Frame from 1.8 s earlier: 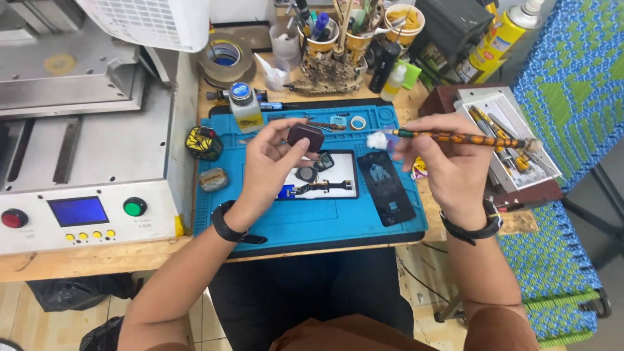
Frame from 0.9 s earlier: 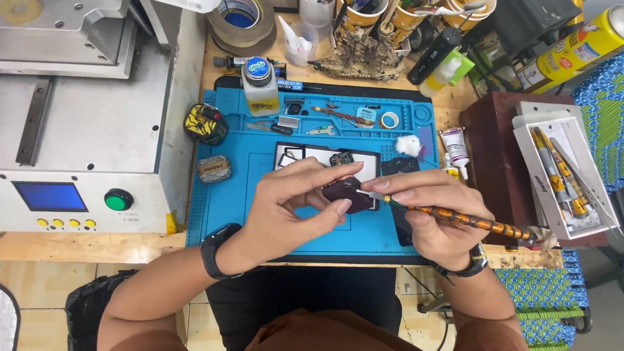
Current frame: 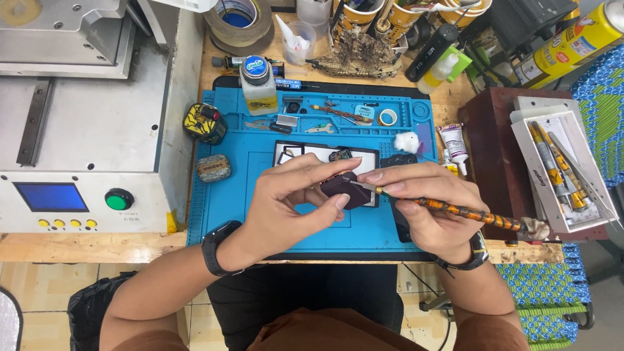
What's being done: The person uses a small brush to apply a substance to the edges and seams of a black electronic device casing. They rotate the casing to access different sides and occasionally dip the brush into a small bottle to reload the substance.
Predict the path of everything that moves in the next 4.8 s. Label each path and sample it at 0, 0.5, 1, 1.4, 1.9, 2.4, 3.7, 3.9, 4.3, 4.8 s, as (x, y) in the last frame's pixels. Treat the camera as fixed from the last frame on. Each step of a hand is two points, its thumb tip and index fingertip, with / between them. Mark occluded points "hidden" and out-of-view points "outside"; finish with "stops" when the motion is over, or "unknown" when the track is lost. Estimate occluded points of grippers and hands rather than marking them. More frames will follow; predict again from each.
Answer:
black smartwatch casing: (345, 190) (345, 189) (341, 189) (341, 189) (344, 185) (348, 186) (354, 184) (354, 184) (351, 186) (361, 217)
orange and black patterned precision tool: (451, 209) (450, 211) (437, 220) (428, 224) (410, 198) (393, 195) (395, 189) (394, 189) (393, 193) (403, 227)
left hand: (344, 199)/(352, 162) (342, 199)/(351, 161) (331, 185)/(346, 164) (333, 182)/(348, 164) (333, 180)/(347, 162) (343, 185)/(352, 165) (345, 180)/(360, 165) (344, 183)/(358, 165) (346, 184)/(356, 167) (349, 222)/(365, 207)
right hand: (398, 201)/(387, 194) (393, 200)/(384, 193) (377, 204)/(369, 196) (371, 203)/(365, 194) (385, 183)/(369, 175) (359, 187)/(360, 172) (359, 177)/(378, 178) (358, 177)/(377, 178) (359, 181)/(378, 182) (358, 225)/(378, 234)

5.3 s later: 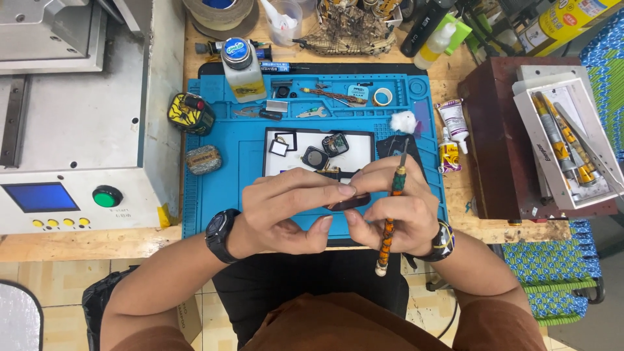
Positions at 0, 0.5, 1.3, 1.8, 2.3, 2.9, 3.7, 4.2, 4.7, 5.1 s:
black smartwatch casing: (348, 202) (347, 164) (339, 136) (347, 129) (341, 133) (341, 134) (342, 136) (341, 136) (343, 140) (350, 155)
orange and black patterned precision tool: (393, 211) (394, 171) (377, 144) (390, 141) (385, 140) (385, 140) (386, 141) (386, 142) (389, 144) (400, 154)
left hand: (334, 214)/(348, 195) (306, 137)/(320, 107) (305, 109)/(322, 108) (332, 131)/(335, 104) (351, 155)/(352, 110) (350, 155)/(351, 110) (349, 156)/(351, 111) (349, 157)/(350, 113) (349, 159)/(351, 116) (344, 160)/(354, 131)
right hand: (349, 208)/(368, 219) (355, 158)/(377, 166) (347, 128)/(363, 127) (356, 124)/(373, 127) (351, 128)/(368, 126) (351, 127)/(366, 127) (352, 129)/(367, 129) (351, 131)/(368, 130) (351, 134)/(367, 131) (357, 146)/(378, 143)

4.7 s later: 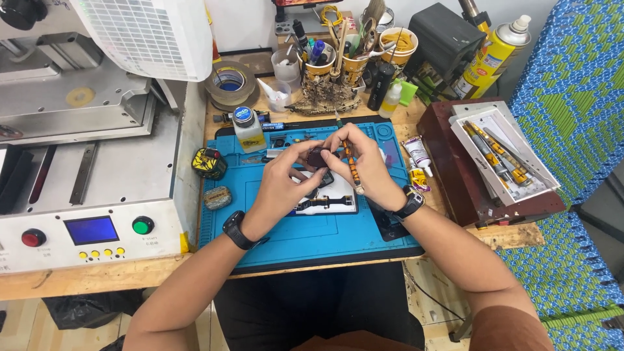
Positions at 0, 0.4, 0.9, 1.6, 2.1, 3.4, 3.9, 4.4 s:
black smartwatch casing: (316, 157) (320, 164) (318, 171) (318, 172) (317, 169) (315, 172) stops
orange and black patterned precision tool: (349, 157) (355, 160) (353, 170) (355, 169) (351, 168) (349, 174) (347, 171) (348, 168)
left hand: (323, 171)/(319, 140) (316, 168)/(320, 146) (313, 171)/(318, 155) (311, 173)/(314, 157) stops
right hand: (321, 152)/(332, 149) (325, 158)/(338, 155) (325, 169)/(336, 169) (326, 169)/(334, 164) (323, 164)/(324, 159) (327, 169)/(321, 170) (325, 165)/(320, 168) (323, 167)/(320, 163)

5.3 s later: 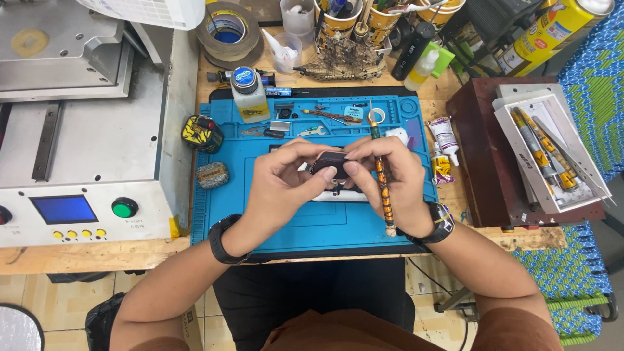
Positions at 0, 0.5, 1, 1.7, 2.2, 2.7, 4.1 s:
black smartwatch casing: (331, 164) (324, 167) (320, 163) (318, 163) (318, 161) (325, 156) (332, 173)
orange and black patterned precision tool: (381, 175) (376, 177) (374, 178) (372, 177) (371, 177) (512, 172) (474, 182)
left hand: (333, 171)/(336, 149) (331, 169)/(333, 151) (328, 166)/(332, 150) (328, 167)/(330, 151) (326, 161)/(329, 147) (329, 155)/(329, 141) (339, 173)/(340, 159)
right hand: (351, 161)/(352, 155) (342, 165)/(346, 158) (340, 164)/(343, 157) (338, 164)/(340, 157) (341, 161)/(340, 149) (486, 156)/(470, 136) (441, 171)/(435, 169)

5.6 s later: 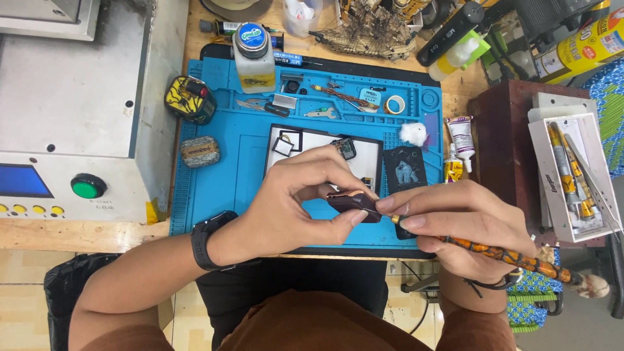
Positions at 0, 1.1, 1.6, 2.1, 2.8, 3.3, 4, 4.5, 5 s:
black smartwatch casing: (353, 205) (352, 202) (353, 200) (354, 196) (352, 165) stops
orange and black patterned precision tool: (485, 249) (479, 248) (484, 248) (489, 241) (426, 187) (420, 189) (421, 187) (421, 188) (428, 194)
left hand: (364, 213)/(371, 195) (362, 211)/(368, 191) (362, 208)/(368, 190) (363, 205)/(368, 187) (358, 165)/(364, 148) (355, 170)/(359, 154) (359, 175)/(364, 157) (358, 176)/(363, 157) (358, 170)/(364, 153)
right hand: (425, 241)/(408, 228) (424, 239)/(404, 222) (425, 239)/(406, 220) (430, 234)/(411, 212) (376, 174)/(385, 149) (377, 174)/(379, 158) (376, 171)/(377, 157) (374, 175)/(378, 159) (379, 177)/(383, 162)

